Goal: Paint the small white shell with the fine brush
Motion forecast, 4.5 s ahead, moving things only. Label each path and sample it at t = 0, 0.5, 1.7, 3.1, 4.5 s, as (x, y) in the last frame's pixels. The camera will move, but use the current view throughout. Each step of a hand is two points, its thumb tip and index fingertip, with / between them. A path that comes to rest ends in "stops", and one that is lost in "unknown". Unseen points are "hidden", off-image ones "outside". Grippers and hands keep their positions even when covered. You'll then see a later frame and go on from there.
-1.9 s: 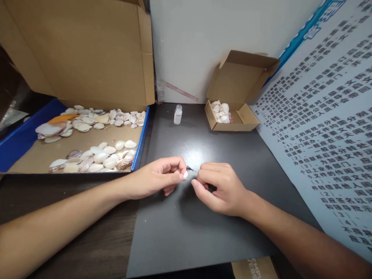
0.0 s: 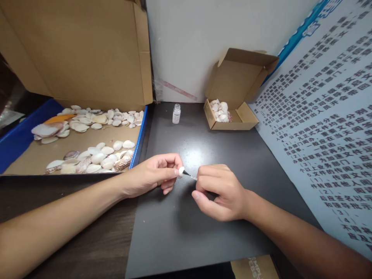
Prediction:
left hand: (187, 173)/(178, 176) (184, 173)/(178, 172) (182, 173)/(178, 171) (182, 169)/(179, 169) (183, 169)/(178, 167)
right hand: (194, 191)/(206, 200) (192, 188)/(204, 200) (203, 185)/(204, 197) (206, 192)/(204, 183) (203, 185)/(208, 186)

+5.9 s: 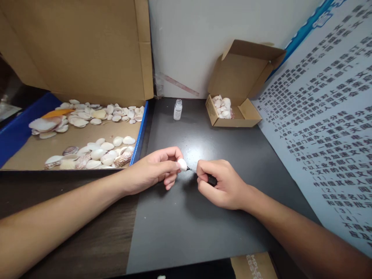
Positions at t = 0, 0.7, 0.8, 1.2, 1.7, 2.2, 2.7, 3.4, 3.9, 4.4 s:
right hand: (204, 182)/(210, 185) (206, 184)/(213, 189) (206, 184)/(213, 189) (205, 184)/(213, 188) (206, 185)/(214, 189) (206, 186)/(215, 190) (205, 188)/(212, 192) (205, 183)/(212, 186) (206, 185)/(213, 189) (204, 182)/(210, 185)

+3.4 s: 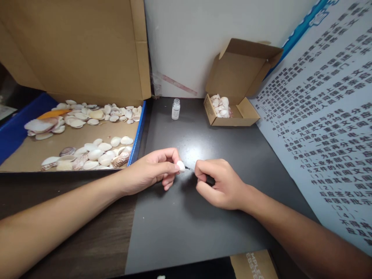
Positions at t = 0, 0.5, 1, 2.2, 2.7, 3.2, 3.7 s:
small white shell: (181, 166) (181, 165) (180, 166) (181, 166) (181, 166) (185, 172) (196, 183)
fine brush with black cap handle: (197, 174) (197, 177) (197, 170) (198, 173) (198, 174) (195, 162) (193, 161)
left hand: (185, 168)/(176, 170) (184, 169)/(175, 170) (184, 169)/(176, 170) (184, 169)/(176, 170) (183, 168)/(178, 167) (185, 174)/(185, 177) (194, 185)/(190, 188)
right hand: (203, 182)/(210, 185) (204, 185)/(211, 188) (202, 181)/(208, 184) (204, 184)/(208, 188) (203, 183)/(208, 184) (199, 173)/(197, 172) (199, 174)/(193, 175)

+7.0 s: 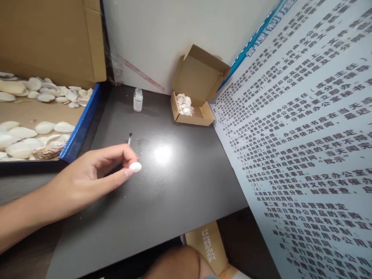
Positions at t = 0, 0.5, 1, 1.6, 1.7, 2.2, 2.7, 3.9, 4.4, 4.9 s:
small white shell: (135, 167) (136, 168) (131, 163) (135, 184) (135, 187) (127, 181) (138, 174) (139, 180) stops
fine brush with black cap handle: (128, 145) (128, 145) (128, 145) (133, 150) (133, 150) (145, 148) (161, 115) (150, 86) (147, 89) (147, 89)
left hand: (136, 168)/(131, 174) (135, 172)/(134, 175) (133, 164)/(128, 172) (126, 187)/(120, 195) (124, 191)/(120, 199) (125, 182)/(110, 193) (139, 181)/(130, 182) (135, 188)/(130, 188) stops

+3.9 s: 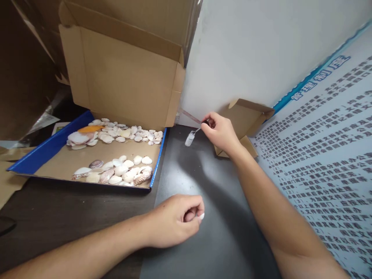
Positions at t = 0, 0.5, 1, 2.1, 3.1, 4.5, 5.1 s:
small white shell: (202, 216) (202, 218) (201, 219) (201, 211) (195, 186) (193, 183) (193, 182)
fine brush with black cap handle: (201, 127) (197, 128) (196, 128) (208, 126) (209, 179) (207, 184) (204, 186)
left hand: (199, 223)/(196, 223) (199, 224)/(196, 224) (198, 224)/(195, 224) (202, 216)/(198, 216) (200, 185)/(193, 190) (198, 183)/(191, 187) (196, 182)/(190, 186)
right hand: (204, 125)/(202, 125) (198, 127)/(194, 128) (198, 127)/(194, 128) (214, 123)/(209, 123) (220, 175)/(215, 172) (217, 182)/(213, 178) (214, 184)/(211, 178)

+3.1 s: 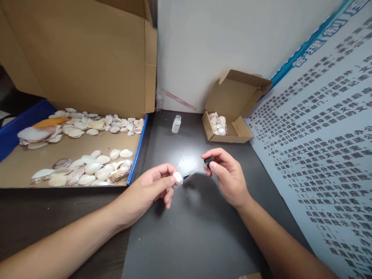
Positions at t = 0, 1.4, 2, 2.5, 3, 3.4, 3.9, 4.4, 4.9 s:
fine brush with black cap handle: (199, 167) (197, 172) (194, 174) (195, 174) (196, 175) (196, 175) (195, 175) (195, 172) (199, 172)
right hand: (208, 163)/(202, 160) (204, 171)/(198, 168) (200, 174)/(197, 168) (200, 172)/(199, 170) (200, 176)/(201, 172) (200, 175)/(202, 173) (200, 176)/(201, 172) (200, 174)/(201, 172) (202, 172)/(202, 171)

